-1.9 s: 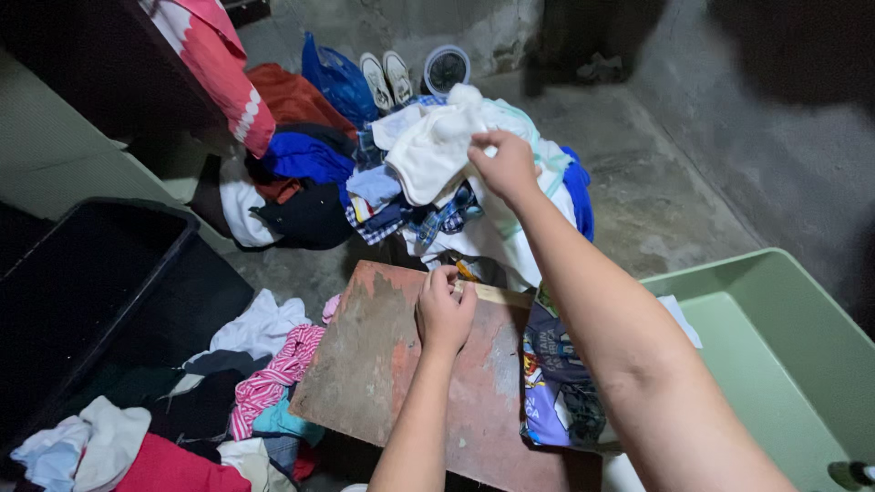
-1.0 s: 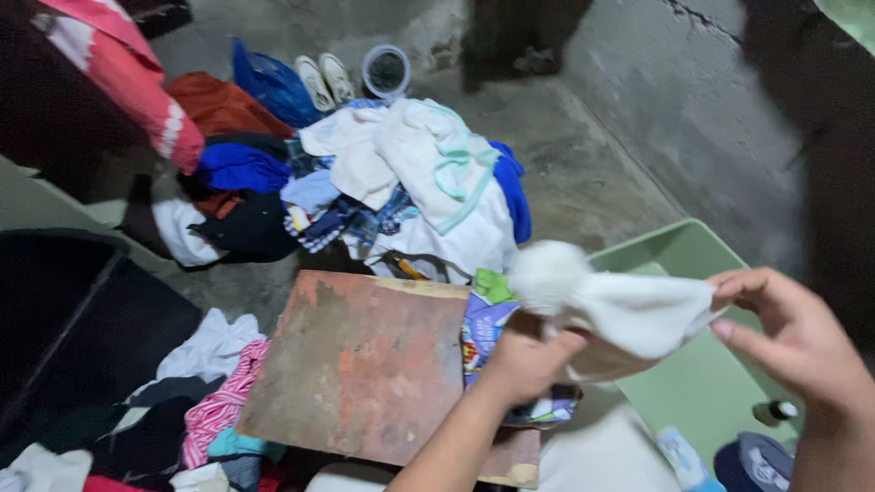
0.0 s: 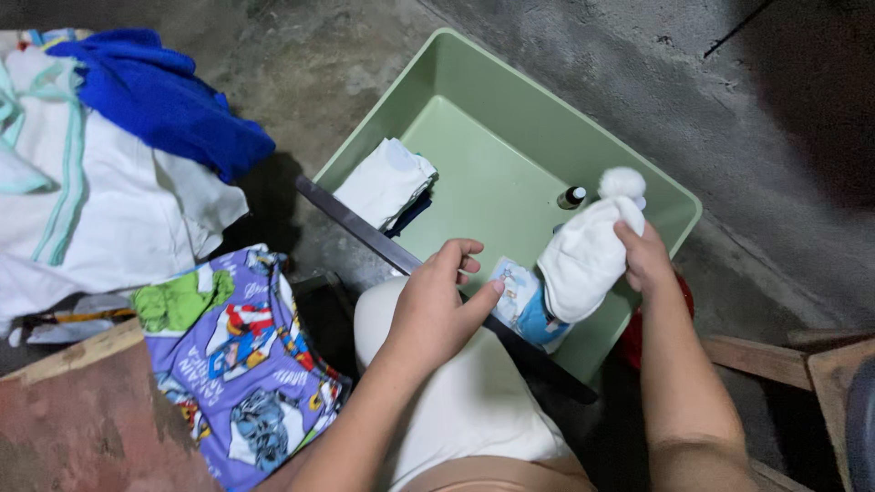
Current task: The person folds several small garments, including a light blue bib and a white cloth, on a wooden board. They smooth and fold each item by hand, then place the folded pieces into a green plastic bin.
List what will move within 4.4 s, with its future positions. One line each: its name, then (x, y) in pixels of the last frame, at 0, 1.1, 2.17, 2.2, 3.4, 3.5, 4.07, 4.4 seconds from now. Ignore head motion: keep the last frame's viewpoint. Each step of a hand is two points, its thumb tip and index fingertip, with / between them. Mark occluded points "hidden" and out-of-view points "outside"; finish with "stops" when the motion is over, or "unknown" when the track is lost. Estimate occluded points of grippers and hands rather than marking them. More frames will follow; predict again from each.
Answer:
folded blue and white bibs: (526, 306) (522, 297) (515, 295) (512, 291) (488, 275) (475, 266) outside (70, 485)
left hand: (499, 289)/(475, 250) (488, 330)/(471, 295) (490, 327)/(472, 293) (490, 327)/(472, 293) (507, 360)/(498, 303) (499, 384)/(493, 316) (224, 440)/(166, 324) (227, 416)/(161, 367)
right hand: (615, 222)/(612, 211) (542, 292)/(538, 269) (529, 304)/(519, 291) (524, 296)/(516, 284) (511, 273)/(510, 258) (510, 257)/(506, 236) (269, 313)/(221, 278) (213, 337)/(162, 276)

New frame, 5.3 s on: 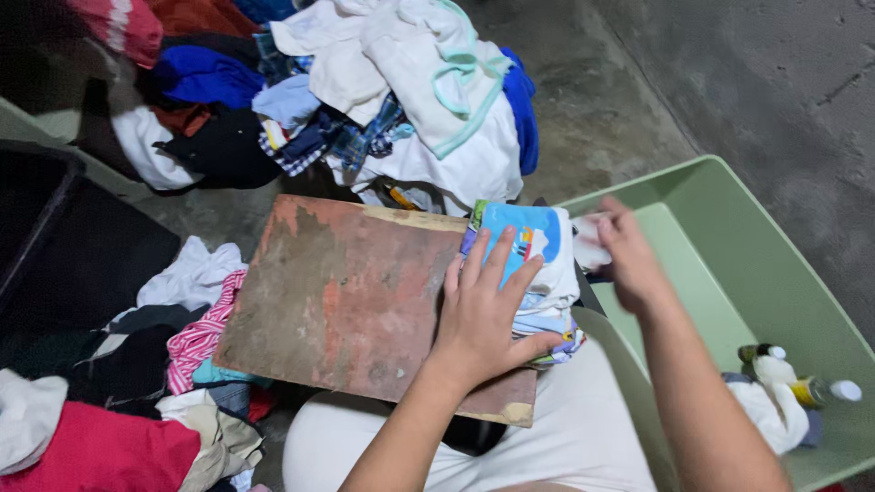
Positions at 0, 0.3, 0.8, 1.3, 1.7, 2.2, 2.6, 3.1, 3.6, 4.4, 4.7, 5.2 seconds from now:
folded blue and white bibs: (528, 260) (525, 258) (540, 257) (730, 241) (679, 308) (622, 284) (613, 287) (630, 288) stops
folded purple superhero-print clothes: (547, 342) (536, 322) (586, 291) (666, 264) (638, 318) (592, 296) (583, 301) hidden hidden (643, 318) stops
white dotted bib with mint trim: (440, 66) (440, 66) (440, 66) (440, 66) (440, 66) (440, 66) (440, 66) (440, 66) (427, 54) (507, 190) (488, 192) (428, 147)
left hand: (562, 342)/(538, 260) (537, 376)/(541, 280) (540, 347)/(550, 295) (608, 328)/(608, 244) (580, 317)/(573, 244) (575, 296)/(565, 240) (569, 302)/(559, 242) (505, 257)/(486, 239) (426, 277)/(410, 256) (497, 220)/(463, 173) (425, 213)/(417, 203) (313, 136)/(318, 130)
right hand: (600, 223)/(598, 201) (570, 261)/(527, 267) (545, 291)/(548, 236) (725, 279)/(701, 256) (678, 325)/(670, 314) (617, 304)/(608, 295) (603, 307)/(594, 317) (567, 202)/(573, 166) (449, 107)/(458, 81) (554, 9)/outside (577, 67)/(592, 53) (612, 70)/(618, 52)

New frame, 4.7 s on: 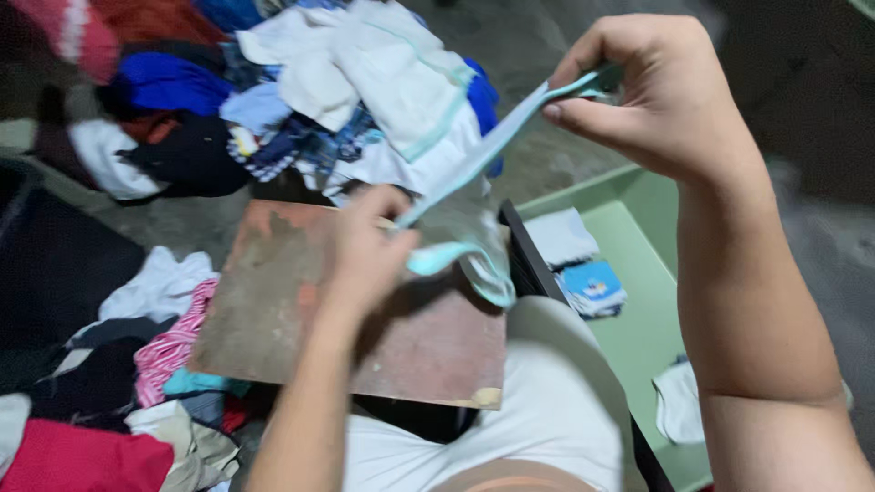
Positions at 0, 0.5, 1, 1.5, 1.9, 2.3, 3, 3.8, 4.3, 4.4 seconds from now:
white dotted bib with mint trim: (472, 212) (420, 171) (336, 209) (376, 331) (404, 350) (407, 357) (410, 357) (381, 342) stops
left hand: (413, 230)/(406, 221) (310, 161)/(315, 154) (249, 162)/(250, 156) (355, 388)/(345, 368) (427, 254)/(425, 214) (432, 247)/(424, 242) (438, 275)/(435, 273) (449, 295)/(447, 289) stops
right hand: (550, 107)/(562, 95) (578, 108)/(583, 93) (511, 74)/(510, 65) (527, 349)/(509, 343) (527, 327)/(519, 316) (530, 325)/(530, 316) (502, 310)/(507, 291) (467, 297)/(468, 286) stops

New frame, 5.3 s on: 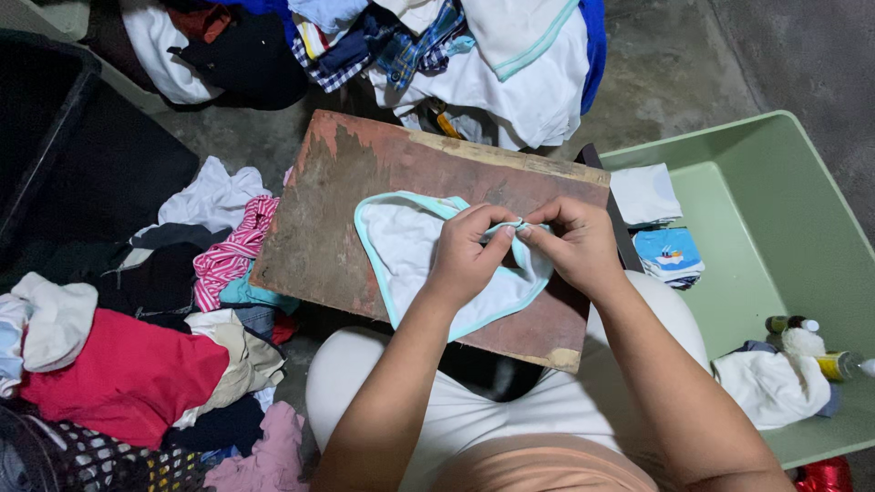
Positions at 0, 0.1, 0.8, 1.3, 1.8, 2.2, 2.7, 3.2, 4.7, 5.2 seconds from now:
white dotted bib with mint trim: (427, 267) (426, 267) (456, 293) (453, 284) (450, 274) (440, 258) (461, 245) (461, 260) (481, 223) (494, 220)
left hand: (511, 230)/(512, 222) (511, 231)/(512, 222) (493, 227)/(489, 221) (439, 224)/(441, 198) (386, 195)/(379, 179) (353, 174)/(350, 161) (382, 246)/(381, 232) (417, 321)/(414, 316) (464, 289)/(456, 252) (465, 264)/(460, 258)
right hand: (525, 232)/(529, 228) (523, 233)/(531, 230) (533, 221)/(536, 214) (562, 217)/(563, 210) (541, 234)/(531, 209) (542, 172)/(535, 160) (561, 197)/(556, 192) (587, 224)/(570, 214) (565, 187)/(566, 163) (585, 191)/(586, 164)

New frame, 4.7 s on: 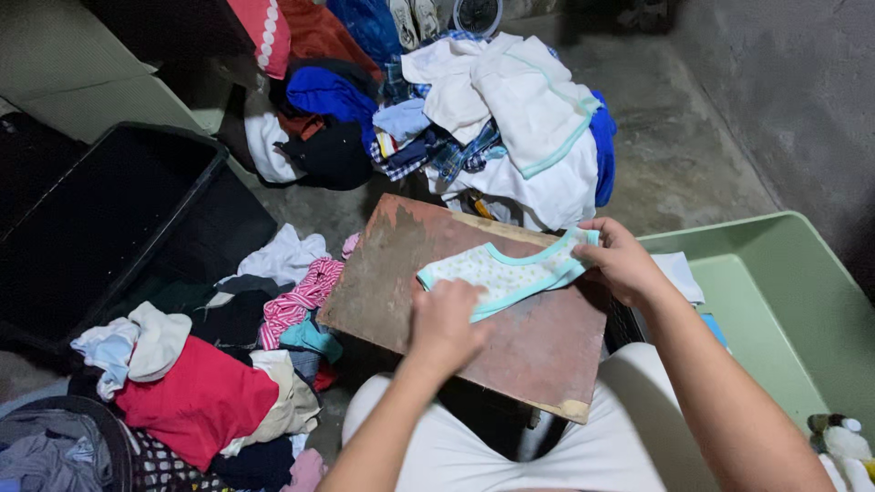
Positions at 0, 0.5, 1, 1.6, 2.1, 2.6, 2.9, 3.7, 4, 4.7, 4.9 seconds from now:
white dotted bib with mint trim: (503, 273) (514, 272) (509, 295) (461, 287) (463, 282) (467, 289) (466, 280) (575, 306) (591, 347) (620, 337) (610, 334)
left hand: (486, 327)/(481, 294) (488, 307)/(484, 302) (531, 367)/(524, 320) (452, 328)/(450, 305) (443, 326)/(439, 302) (443, 332)/(450, 308) (453, 333)/(453, 296) (544, 289)/(554, 291) (581, 324)/(580, 327) (604, 337)/(600, 317) (594, 327)/(594, 314)
right hand: (574, 248)/(576, 230) (591, 252)/(592, 231) (591, 291)/(590, 276) (483, 278)/(490, 263) (477, 329)/(471, 309) (516, 329)/(504, 313) (508, 296)/(504, 285) (636, 292)/(607, 253) (651, 338)/(630, 317) (639, 347)/(609, 316) (626, 343)/(603, 313)

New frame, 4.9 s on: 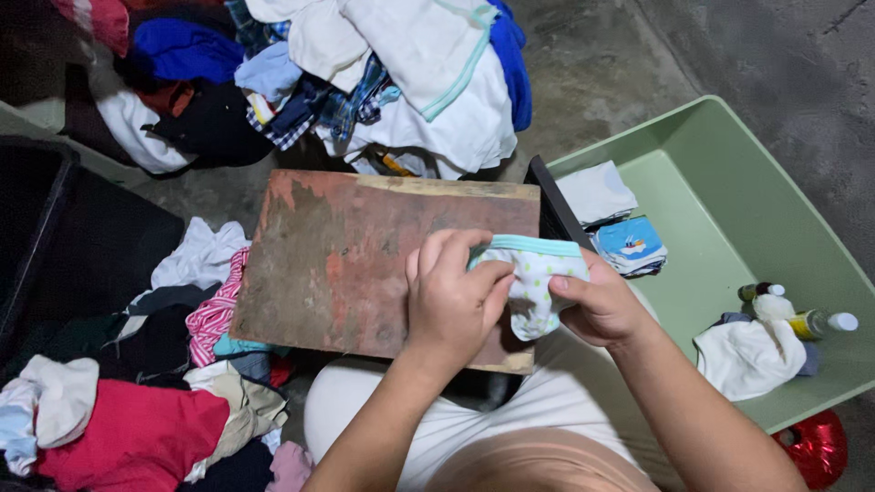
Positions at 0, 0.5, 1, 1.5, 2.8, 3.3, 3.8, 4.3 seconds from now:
folded blue and white bibs: (630, 246) (630, 246) (630, 246) (630, 246) hidden (604, 234) (606, 228) (597, 225)
white dotted bib with mint trim: (533, 280) (515, 271) (555, 291) (612, 241) (624, 213) (556, 200) stops
left hand: (510, 282)/(507, 269) (269, 205)/(252, 170) (565, 306)/(569, 263) (608, 256)/(588, 237) (618, 200)/(607, 191) (548, 196)/(535, 198) stops
right hand: (554, 282)/(530, 253) (538, 273)/(513, 252) (573, 293)/(569, 252) (631, 255)/(629, 246) (632, 206)/(631, 195) (604, 248)/(608, 263) (610, 239)/(617, 248) (610, 222)/(611, 228)

